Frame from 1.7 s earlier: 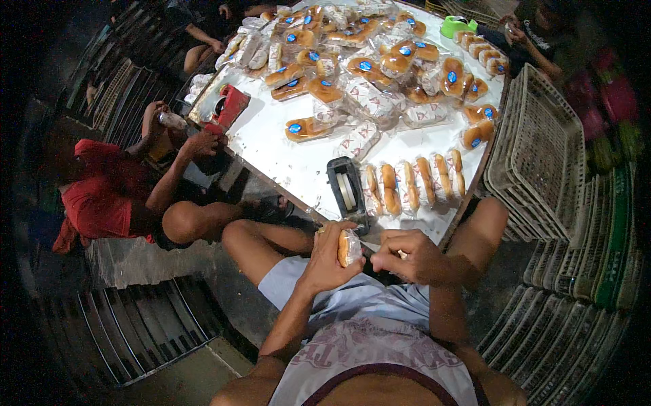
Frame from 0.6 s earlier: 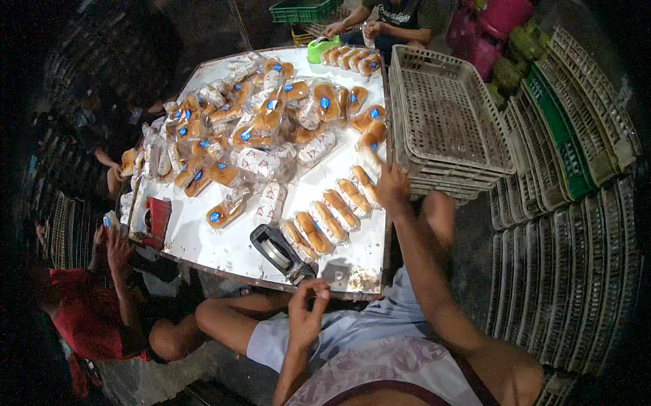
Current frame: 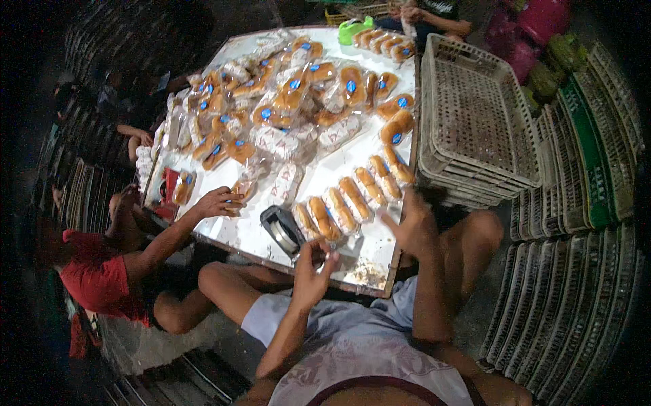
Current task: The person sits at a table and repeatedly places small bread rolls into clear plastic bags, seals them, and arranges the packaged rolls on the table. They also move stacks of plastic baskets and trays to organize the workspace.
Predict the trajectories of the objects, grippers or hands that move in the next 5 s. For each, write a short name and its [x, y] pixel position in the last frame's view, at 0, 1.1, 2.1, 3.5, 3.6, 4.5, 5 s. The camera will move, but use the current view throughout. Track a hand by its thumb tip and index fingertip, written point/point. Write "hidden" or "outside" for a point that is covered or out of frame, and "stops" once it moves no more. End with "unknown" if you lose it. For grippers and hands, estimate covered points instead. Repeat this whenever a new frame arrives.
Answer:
bagged bread roll: [398, 167] [387, 161] [508, 154] [499, 166] stops
row of bagged bread rolls: [345, 203] [343, 201] [470, 142] [460, 152] stops
bagged bread roll: hidden [243, 172] [243, 172] [243, 172] [248, 169] [378, 314] [326, 271]
left hand: [336, 255]/[324, 240] [332, 216]/[301, 210] [462, 161]/[452, 147] [278, 199]/[272, 194] [285, 196]/[279, 189] [315, 290]/[341, 283] [284, 229]/[296, 224]
right hand: [378, 218]/[396, 187] [367, 202]/[377, 160] [489, 166]/[502, 158] [471, 186]/[466, 167] [451, 261]/[441, 233] [330, 266]/[350, 270] [326, 290]/[331, 249]

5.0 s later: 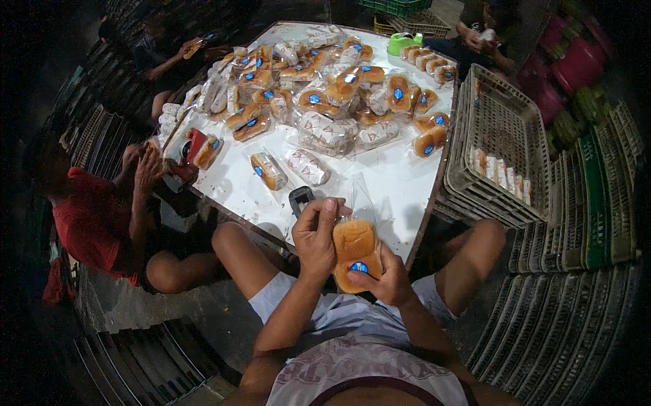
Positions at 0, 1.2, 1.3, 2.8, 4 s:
bagged bread roll: [356, 256] [340, 293] [336, 294] [324, 275] [335, 213]
bagged bread roll: [306, 166] [306, 166] [306, 166] [306, 166] [348, 265]
left hand: [330, 204]/[340, 203] [336, 261]/[339, 261] [334, 260]/[338, 264] [325, 273]/[332, 240] [358, 276]/[350, 243]
right hand: [353, 274]/[363, 236] [344, 261]/[346, 253] [343, 261]/[345, 252] [328, 275]/[326, 253] [352, 241]/[363, 219]

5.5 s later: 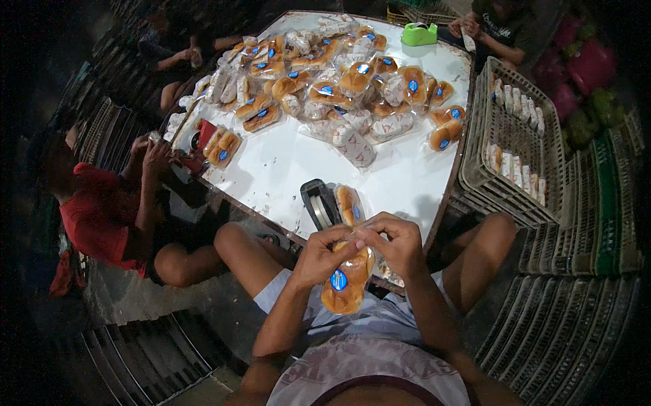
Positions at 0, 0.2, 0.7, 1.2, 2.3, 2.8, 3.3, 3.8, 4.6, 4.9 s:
bagged bread roll: [345, 280] [349, 273] [346, 278] [315, 262] [313, 254] [342, 227] [369, 201] [365, 204] stops
bagged bread roll: [354, 146] [354, 146] [354, 146] [354, 146] [354, 146] [354, 146] [353, 130] [352, 258] [348, 266] [351, 278]
left hand: [362, 243]/[361, 238] [360, 239]/[357, 235] [347, 243]/[349, 250] [335, 273]/[320, 240] [329, 266]/[319, 230] [324, 219]/[321, 194] [356, 150]/[338, 137] [323, 209]/[332, 213] [358, 246]/[354, 239] [344, 244]/[345, 240]
right hand: [361, 233]/[363, 236] [365, 227]/[369, 224] [353, 245]/[364, 248] [328, 252]/[338, 226] [346, 276]/[361, 271] [351, 229]/[348, 213] [366, 212]/[398, 184] [355, 245]/[340, 238] [368, 224]/[370, 220] [352, 247]/[357, 241]

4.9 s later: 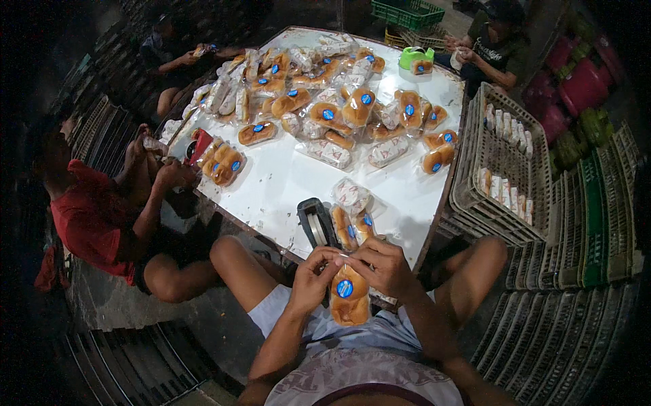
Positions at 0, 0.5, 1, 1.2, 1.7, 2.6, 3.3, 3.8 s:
bagged bread roll: [349, 294] [331, 292] [302, 280] [307, 272] [345, 291] [380, 213] stops
bagged bread roll: [351, 195] [351, 195] [351, 195] [351, 195] [351, 195] [362, 254] [354, 269] [346, 293]
left hand: [342, 262]/[343, 258] [344, 292]/[327, 266] [318, 287]/[301, 253] [321, 285]/[309, 249] [347, 276]/[368, 262] [339, 225]/[335, 210] [360, 256]/[353, 241] [340, 253]/[344, 253]
right hand: [350, 264]/[356, 259] [334, 292]/[326, 266] [324, 254]/[329, 259] [350, 266]/[361, 266] [357, 297]/[340, 261] [349, 261]/[352, 228] [359, 244]/[354, 231] [350, 252]/[351, 249]

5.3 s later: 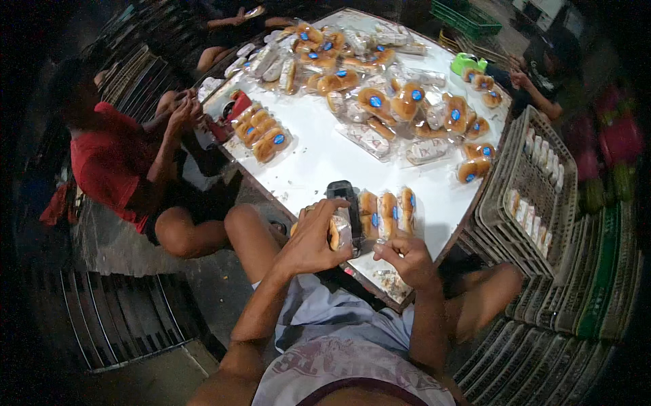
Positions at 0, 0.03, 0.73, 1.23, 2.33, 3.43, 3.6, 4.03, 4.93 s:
bagged bread roll: [337, 233] [342, 234] [435, 204] hidden [425, 204] stops
bagged bread roll: [409, 100] [409, 100] [416, 95] [404, 224] [355, 273] [335, 256] [325, 243] [343, 243] [447, 202]
left hand: [348, 247]/[345, 203] [351, 252]/[350, 207] [425, 117]/[406, 85] [399, 226]/[391, 205] [388, 250]/[382, 241] [350, 265]/[340, 236] [345, 254]/[334, 224] [351, 257]/[345, 226] [189, 339]/[45, 163]
right hand: [374, 252]/[381, 259] [375, 253]/[383, 261] [415, 212]/[431, 200] [411, 218]/[421, 199] [392, 239]/[391, 235] [352, 236]/[361, 222] [350, 231]/[356, 239] [376, 254]/[383, 261] [452, 205]/[465, 188]

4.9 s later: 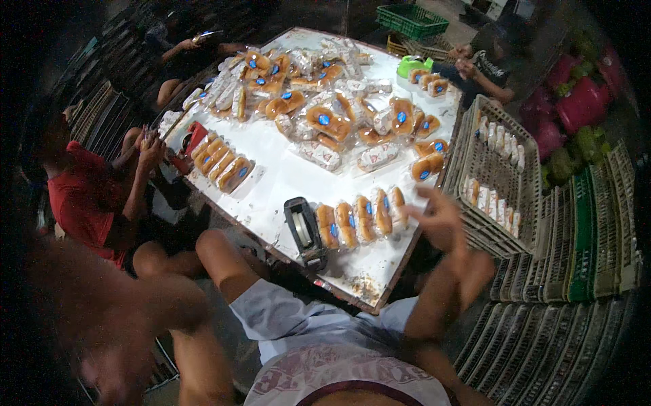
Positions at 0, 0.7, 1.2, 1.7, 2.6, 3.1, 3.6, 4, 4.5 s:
bagged bread roll: [328, 122] [328, 122] [328, 122] [343, 115] [343, 294] [340, 270] [348, 278] [337, 301] [340, 296]
left hand: [147, 327]/[43, 203] [333, 271]/[303, 207] [327, 275]/[303, 213] [359, 125]/[349, 91] [350, 295]/[354, 271] [332, 240]/[335, 234] [343, 236]/[331, 217] [350, 271]/[347, 264] [335, 263]/[337, 261]
right hand: [408, 208]/[420, 190] [428, 229]/[434, 208] [438, 223]/[442, 203] [449, 224]/[422, 214] [352, 263]/[359, 257] [332, 289]/[342, 259] [354, 251]/[351, 243] [357, 260]/[356, 239] [342, 259]/[348, 258]

